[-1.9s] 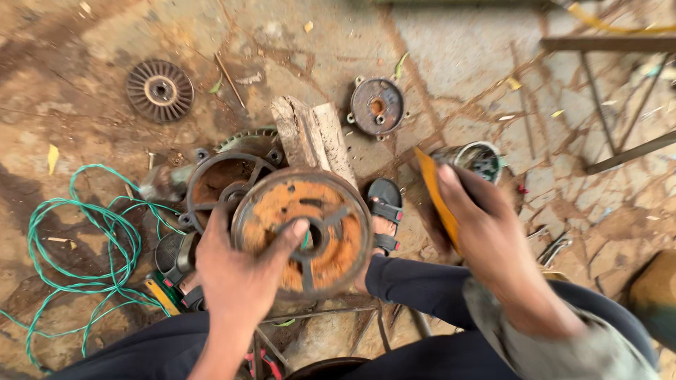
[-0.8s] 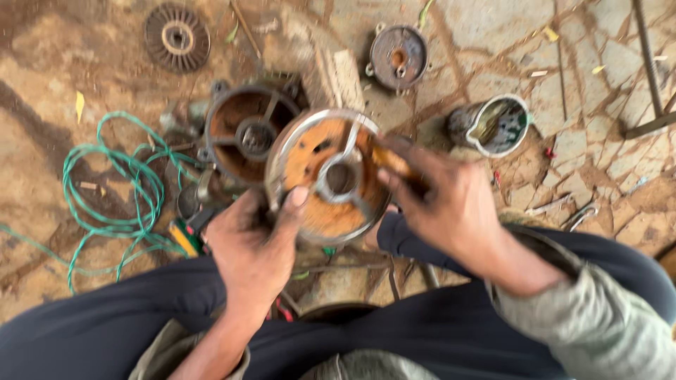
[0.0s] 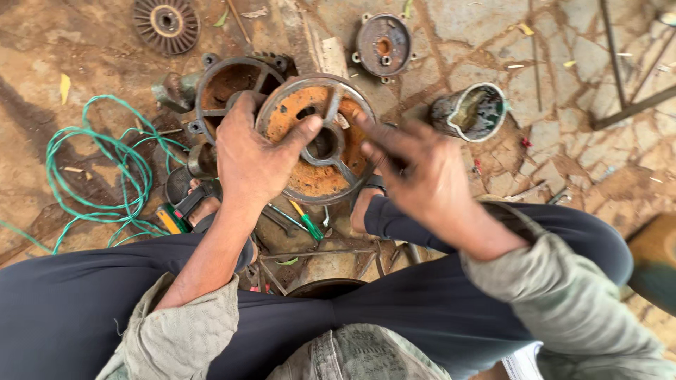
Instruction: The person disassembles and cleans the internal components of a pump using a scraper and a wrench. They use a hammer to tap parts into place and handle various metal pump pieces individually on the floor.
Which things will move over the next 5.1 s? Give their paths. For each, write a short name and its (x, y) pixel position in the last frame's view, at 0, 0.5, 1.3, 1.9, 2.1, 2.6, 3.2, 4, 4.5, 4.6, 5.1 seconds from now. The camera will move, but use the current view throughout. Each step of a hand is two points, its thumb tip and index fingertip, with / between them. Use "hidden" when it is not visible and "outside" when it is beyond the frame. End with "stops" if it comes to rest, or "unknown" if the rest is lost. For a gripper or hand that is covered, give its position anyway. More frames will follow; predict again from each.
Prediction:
yellow scraper blade: (389, 154) (341, 153) (343, 163) hidden hidden hidden hidden hidden (336, 140) (335, 138) (331, 139)
left hand: (316, 123)/(275, 116) (310, 119)/(270, 119) (311, 119)/(271, 120) (312, 125)/(263, 123) (311, 125)/(267, 127) (309, 128)/(262, 128) (310, 124)/(271, 123) (310, 122)/(274, 121) (290, 110)/(270, 112) (272, 104)/(272, 103) (267, 107)/(263, 104)
right hand: (367, 150)/(361, 114) (346, 187)/(344, 148) (344, 185)/(341, 147) (348, 190)/(343, 150) (342, 173)/(340, 141) (346, 166)/(343, 137) (341, 176)/(336, 141) (342, 171)/(338, 140) (348, 172)/(335, 141) (348, 171)/(332, 135) (349, 174)/(330, 144)

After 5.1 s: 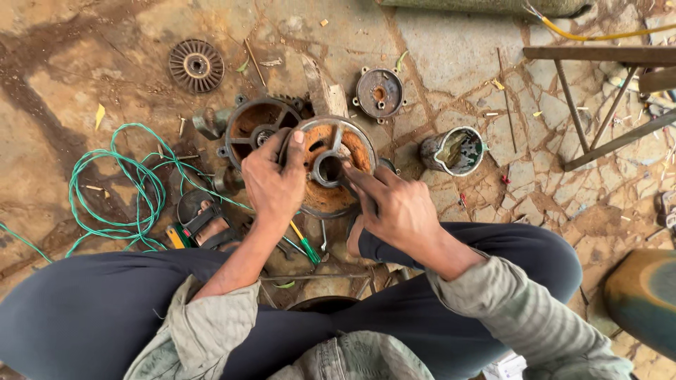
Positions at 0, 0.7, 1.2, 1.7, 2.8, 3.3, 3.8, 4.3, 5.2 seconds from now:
yellow scraper blade: (346, 161) (345, 162) (350, 164) (346, 156) (375, 170) (379, 186) (359, 193) (341, 190) (414, 159)
left hand: (298, 132)/(292, 131) (300, 134)/(294, 132) (300, 135)/(297, 133) (300, 136)/(294, 131) (296, 134)/(292, 137) (295, 133)/(290, 139) (289, 132)/(294, 136) (288, 127)/(293, 131) (284, 131)/(288, 134)
right hand: (360, 192)/(346, 166) (356, 187)/(346, 165) (361, 187)/(349, 164) (353, 180)/(343, 160) (382, 182)/(373, 159) (388, 190)/(378, 180) (354, 204)/(350, 170) (349, 207)/(338, 178) (435, 145)/(427, 146)

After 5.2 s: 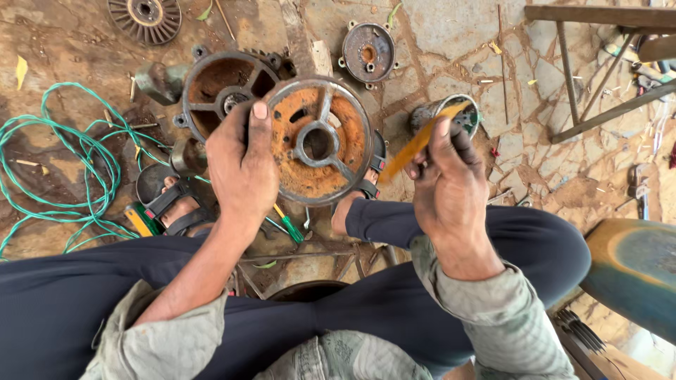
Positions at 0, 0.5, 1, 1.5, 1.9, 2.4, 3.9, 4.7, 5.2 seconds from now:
yellow scraper blade: (420, 142) (379, 208) (386, 172) (376, 210) (360, 176) (342, 169) (397, 158) (335, 169) (327, 166)
left hand: (261, 107)/(266, 108) (262, 100)/(267, 103) (256, 97)/(262, 108) (258, 98)/(261, 109) (257, 98)/(261, 107) (286, 104)/(266, 102) (297, 124)/(263, 106) (301, 120)/(267, 108) (308, 120)/(270, 105)
right hand: (448, 126)/(437, 127) (384, 218)/(374, 191) (378, 190)/(380, 179) (410, 244)/(374, 198) (365, 194)/(370, 172) (355, 192)/(340, 161) (412, 146)/(410, 137) (356, 191)/(345, 165) (336, 196)/(336, 172)

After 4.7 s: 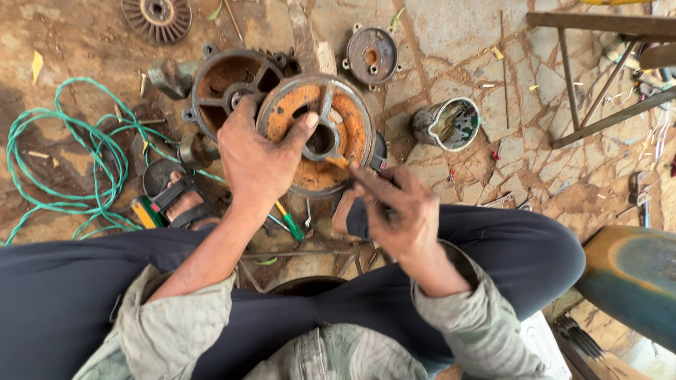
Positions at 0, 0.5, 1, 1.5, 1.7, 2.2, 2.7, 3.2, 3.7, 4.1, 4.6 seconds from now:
rusty round pump plate with three spokes: (316, 135) (322, 133) (323, 129) (324, 128) (321, 126) (320, 127) (318, 128) (317, 127) (312, 122) (314, 127) (316, 136)
yellow scraper blade: (342, 165) (334, 161) (338, 156) (343, 142) (340, 138) (339, 131) (342, 142) (342, 142) (343, 140) (343, 142) (355, 157)
left hand: (311, 117)/(280, 105) (318, 117)/(282, 103) (322, 111)/(282, 95) (321, 113)/(277, 94) (318, 108)/(281, 91) (318, 111)/(276, 100) (316, 109)/(280, 105) (315, 111)/(284, 98) (310, 102)/(280, 96) (314, 107)/(271, 91) (313, 116)/(276, 104)
right hand: (361, 186)/(352, 161) (342, 190)/(343, 167) (341, 174)/(346, 155) (352, 168)/(355, 154) (348, 163)/(347, 150) (347, 156)/(347, 136) (349, 162)/(350, 148) (346, 161)/(348, 152) (344, 148)/(347, 136) (350, 162)/(352, 151) (355, 158)/(355, 146)

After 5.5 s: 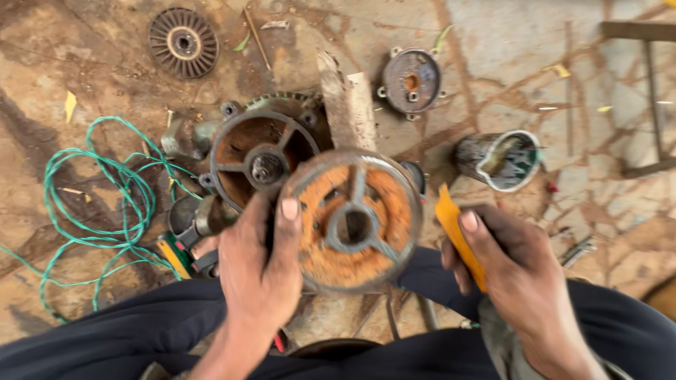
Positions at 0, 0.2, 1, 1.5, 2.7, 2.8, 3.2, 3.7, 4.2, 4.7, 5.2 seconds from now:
rusty round pump plate with three spokes: (351, 222) (346, 210) (331, 178) (391, 223) stops
yellow scraper blade: (461, 239) (440, 229) (464, 242) (396, 330) (460, 118) (501, 58) (415, 136) (247, 289) (245, 363) (267, 341) (288, 319)
red-handled pliers: (279, 340) (279, 340) (279, 340) (279, 340) (279, 340) (279, 340) (279, 340) (279, 340) (279, 340) (279, 340) outside
left hand: (290, 200)/(291, 188) (286, 191)/(289, 186) (271, 158)/(272, 154) (355, 346)/(352, 308) (338, 244)/(327, 230) (328, 236)/(317, 223) (343, 219)/(331, 208) (310, 284)/(296, 269) (247, 364)/(248, 358) (289, 363)/(276, 359) (294, 326)/(288, 328)
right hand: (472, 211)/(448, 225) (450, 207)/(436, 233) (475, 231)/(464, 222) (378, 330)/(378, 315) (420, 290)/(420, 286) (423, 288)/(424, 287) (445, 306)/(453, 302) (453, 355)/(460, 359) (411, 317)/(422, 305) (246, 233)/(246, 216) (236, 336)/(222, 307)

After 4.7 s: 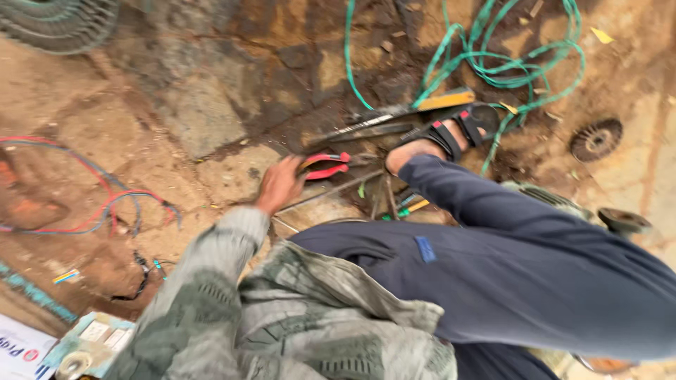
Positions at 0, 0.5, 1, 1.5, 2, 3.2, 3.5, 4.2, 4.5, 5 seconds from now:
rusty round pump plate with three spokes: (672, 182) (672, 182) (672, 182) (672, 182) (672, 182) (672, 182) (672, 182) (672, 182) outside (598, 172)
yellow scraper blade: (307, 145) (331, 157) outside (587, 241) (607, 216) hidden hidden (652, 266) outside (652, 200)
red-handled pliers: (332, 165) (332, 143) outside (650, 298) (568, 246) (552, 264) (563, 263) hidden hidden hidden
left hand: (306, 175)/(301, 160) (328, 165)/(318, 161) outside (587, 243)/(575, 239) (653, 232)/(651, 194) (585, 228)/(582, 221) (594, 231)/(595, 227) (663, 266)/outside outside (640, 162)/(633, 132)
right hand: (408, 94)/(418, 90) (475, 119)/(475, 100) outside (630, 297)/(644, 294) (547, 270)/(553, 259) (539, 262)/(545, 259) (552, 261)/(558, 265) (544, 233)/(531, 227) (666, 246)/outside (623, 213)/(656, 200)

